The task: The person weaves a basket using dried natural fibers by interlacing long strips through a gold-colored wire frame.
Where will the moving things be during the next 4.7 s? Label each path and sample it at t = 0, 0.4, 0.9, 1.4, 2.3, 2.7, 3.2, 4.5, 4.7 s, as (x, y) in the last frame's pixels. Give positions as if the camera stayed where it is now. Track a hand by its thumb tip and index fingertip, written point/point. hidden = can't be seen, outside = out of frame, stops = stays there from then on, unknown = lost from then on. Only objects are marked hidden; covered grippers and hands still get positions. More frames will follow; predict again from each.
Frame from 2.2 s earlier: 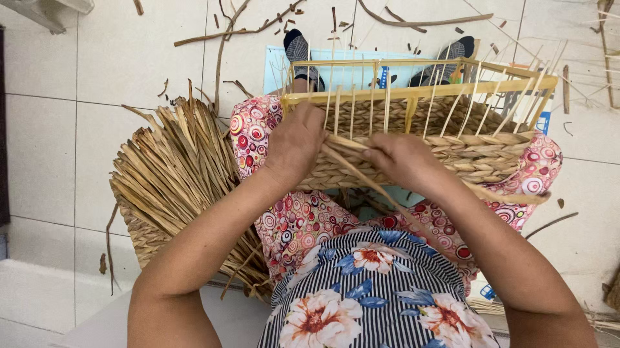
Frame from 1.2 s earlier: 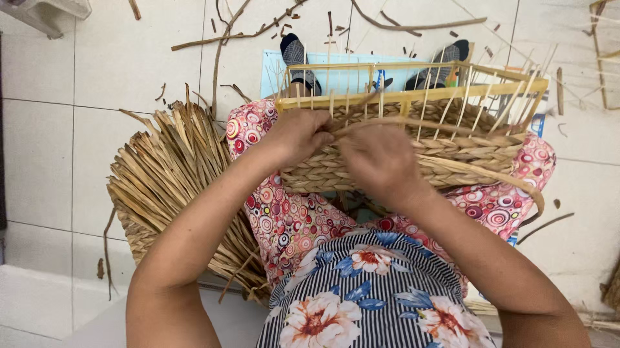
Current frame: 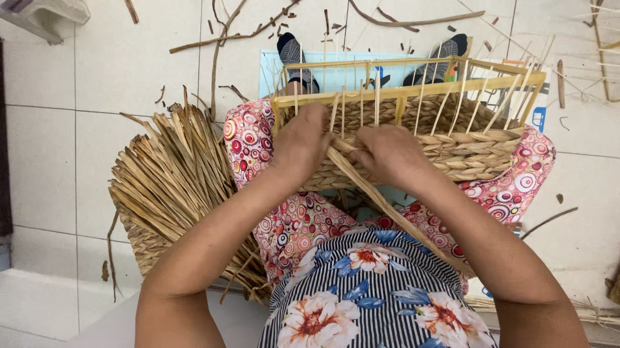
woven basket with gold wire frame: (405, 128) (400, 128) (400, 128) (395, 126) (394, 128) (393, 126) (390, 128) stops
long pale dried fiber strip: (397, 215) (418, 184) (446, 142) (481, 151) (487, 161) (491, 201) (376, 170) (473, 97) (472, 96)
dried fiber strip with brown tip: (351, 147) (492, 170) (374, 181) (380, 198) (419, 165) (438, 149) (468, 122) (382, 162) (394, 179)
left hand: (326, 138)/(320, 135) (331, 149)/(336, 131) (339, 143)/(331, 142) (332, 140)/(334, 138) (357, 146)/(350, 142) (349, 140)/(349, 143) (349, 142)/(360, 137) (363, 144)/(358, 141) (361, 141)/(361, 137)
right hand: (361, 158)/(370, 156) (363, 157)/(365, 153) (341, 132)/(336, 113) (382, 139)/(390, 117) (376, 140)/(380, 134) (365, 135)/(360, 121) (381, 140)/(382, 125) (379, 135)/(381, 146) (373, 133)/(370, 141)

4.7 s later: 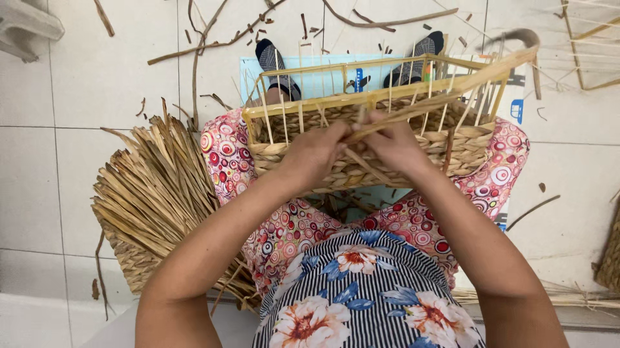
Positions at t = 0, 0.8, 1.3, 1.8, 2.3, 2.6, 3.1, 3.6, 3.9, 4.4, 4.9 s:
woven basket with gold wire frame: (374, 126) (373, 123) (370, 124) (371, 125) (368, 127) (366, 126) (362, 126) (359, 127) (360, 126) (356, 134) (363, 134)
long pale dried fiber strip: (455, 92) (486, 187) (432, 157) (453, 178) (476, 201) (392, 158) (475, 199) (388, 166) (408, 182) (403, 192) (413, 185)
dried fiber strip with brown tip: (383, 178) (376, 175) (364, 171) (396, 106) (385, 94) (368, 55) (376, 88) (384, 119) (443, 140) (444, 159) (462, 149)
left hand: (347, 141)/(347, 137) (352, 129)/(343, 138) (350, 133)/(353, 124) (367, 135)/(362, 131) (359, 133)/(360, 124) (351, 130)/(352, 125) (355, 135)/(351, 141) (352, 134)/(347, 143) (353, 136)/(345, 140) (343, 143)/(341, 140) (368, 131)/(371, 131)
right hand: (360, 132)/(358, 140) (432, 194)/(419, 173) (363, 187)/(369, 175) (420, 96)/(428, 91) (374, 116)/(375, 111) (379, 110)/(374, 102) (379, 135)/(390, 126) (380, 138)/(394, 132) (428, 134)/(432, 140) (459, 159)/(454, 169) (429, 188)/(452, 173)

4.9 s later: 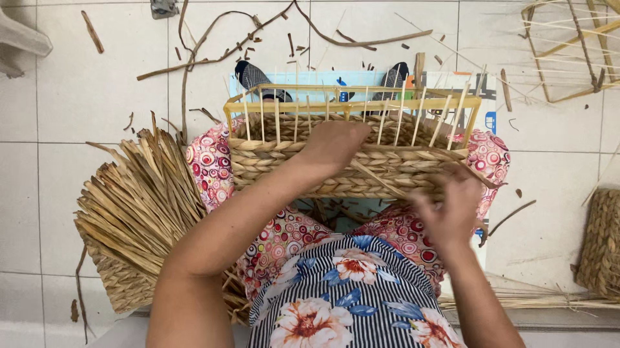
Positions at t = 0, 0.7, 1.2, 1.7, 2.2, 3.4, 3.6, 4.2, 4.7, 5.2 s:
long pale dried fiber strip: (397, 190) (444, 156) (472, 174) (459, 197) (390, 182) hidden hidden hidden (419, 208) (419, 208)
dried fiber strip with brown tip: (441, 155) (388, 197) (380, 200) (379, 164) (377, 130) (420, 166) (427, 173) stops
long tapered dried fiber strip: hidden hidden hidden hidden hidden hidden hidden (22, 304) (292, 176) (430, 151)
left hand: (353, 140)/(356, 140) (350, 158)/(347, 156) (355, 157)/(354, 151) (364, 146)/(372, 139) (364, 144)/(362, 147) (143, 228)/(137, 234) (151, 229)/(147, 234) (45, 200)/(46, 188) (178, 187)/(181, 177) (324, 168)/(331, 159)
right hand: (413, 193)/(433, 178) (367, 149)/(358, 133) (401, 158)/(409, 136) (398, 155)/(396, 144) (376, 160)/(379, 160) (377, 174)/(387, 178) (354, 186)/(364, 187) (291, 202)/(290, 193) (428, 179)/(421, 172) (474, 185)/(484, 169)

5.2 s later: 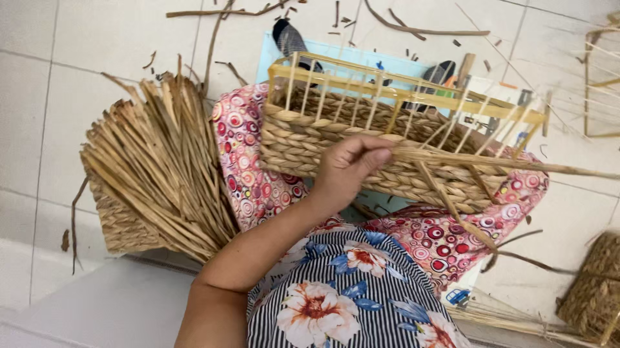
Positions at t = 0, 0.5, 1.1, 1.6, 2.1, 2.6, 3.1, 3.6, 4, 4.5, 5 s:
woven basket with gold wire frame: (397, 135) (397, 136) (388, 142) (384, 140) (386, 138) (382, 139) (382, 137) (382, 134) (383, 136) (381, 136) (377, 136)
long pale dried fiber strip: (455, 213) (453, 218) (450, 224) (431, 202) hidden hidden hidden hidden hidden hidden hidden
long tapered dried fiber strip: (494, 161) (436, 176) (546, 202) (532, 174) (538, 212) (521, 165) (474, 174) (538, 207) (548, 145) (538, 181) (486, 174)
left hand: (384, 153)/(392, 147) (429, 177)/(429, 172) (416, 152)/(418, 148) (423, 144)/(425, 133) (434, 155)/(429, 153) (433, 150)/(429, 147) (438, 151)/(428, 153) (442, 160)/(450, 150) (453, 157)/(442, 158) (456, 163)/(459, 160) (463, 152)/(456, 146)
right hand: (522, 207)/(537, 193) (440, 184)/(447, 170) (447, 164)/(448, 157) (429, 163)/(433, 157) (474, 159)/(479, 156) (448, 158)/(438, 169) (474, 176)/(485, 171) (467, 189)/(478, 180) (470, 170)/(474, 164) (476, 182)/(466, 180) (482, 179)/(492, 179)

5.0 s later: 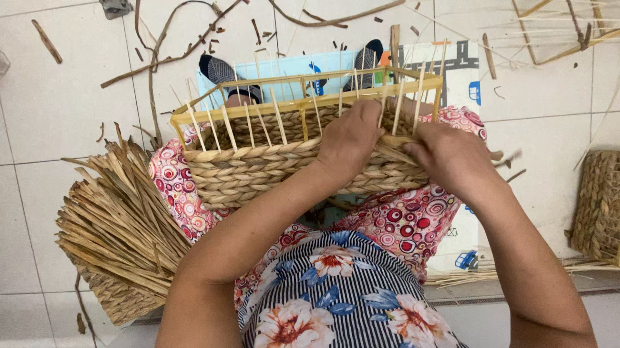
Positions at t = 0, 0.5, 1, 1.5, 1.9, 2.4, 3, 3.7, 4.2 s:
long tapered dried fiber strip: (412, 143) (410, 188) (427, 174) (420, 137) (423, 135) (457, 105) (461, 125) (433, 136) hidden
left hand: (382, 129)/(374, 126) (392, 140)/(392, 137) (385, 127)/(388, 117) (391, 136)/(385, 141) (400, 129)/(405, 118) (416, 131)/(418, 122) (423, 128)/(430, 121) (415, 125)/(414, 120) (423, 128)/(421, 126)
right hand: (411, 149)/(421, 146) (425, 155)/(418, 135) (393, 154)/(398, 146) (435, 133)/(444, 130) (439, 146)/(445, 134) (434, 139)/(434, 136) (444, 142)/(435, 147) (432, 162)/(447, 145) (433, 132)/(439, 128)

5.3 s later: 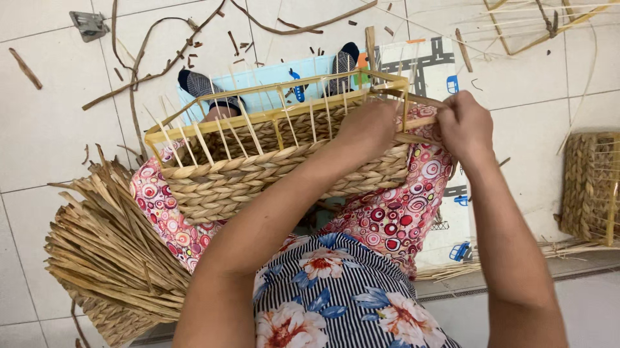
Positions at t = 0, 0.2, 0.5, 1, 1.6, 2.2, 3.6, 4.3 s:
woven basket with gold wire frame: (281, 147) (282, 146) (281, 145) (272, 140) (303, 136) (276, 141) (279, 144) (283, 141)
long tapered dried fiber strip: (421, 100) (444, 107) (476, 119) (485, 108) (323, 129) (295, 132) (355, 181) (373, 200)
left hand: (385, 123)/(386, 124) (411, 113)/(413, 106) (423, 122)/(425, 119) (398, 114)/(395, 111) (243, 162)/(245, 161) (221, 170)/(220, 164) (234, 169)/(233, 164) (236, 165)/(232, 160)
right hand: (441, 110)/(446, 108) (458, 120)/(458, 113) (450, 146)/(449, 137) (422, 132)/(430, 124) (373, 123)/(387, 96) (281, 180)/(275, 170) (274, 203)/(290, 200) (262, 172)/(266, 173)

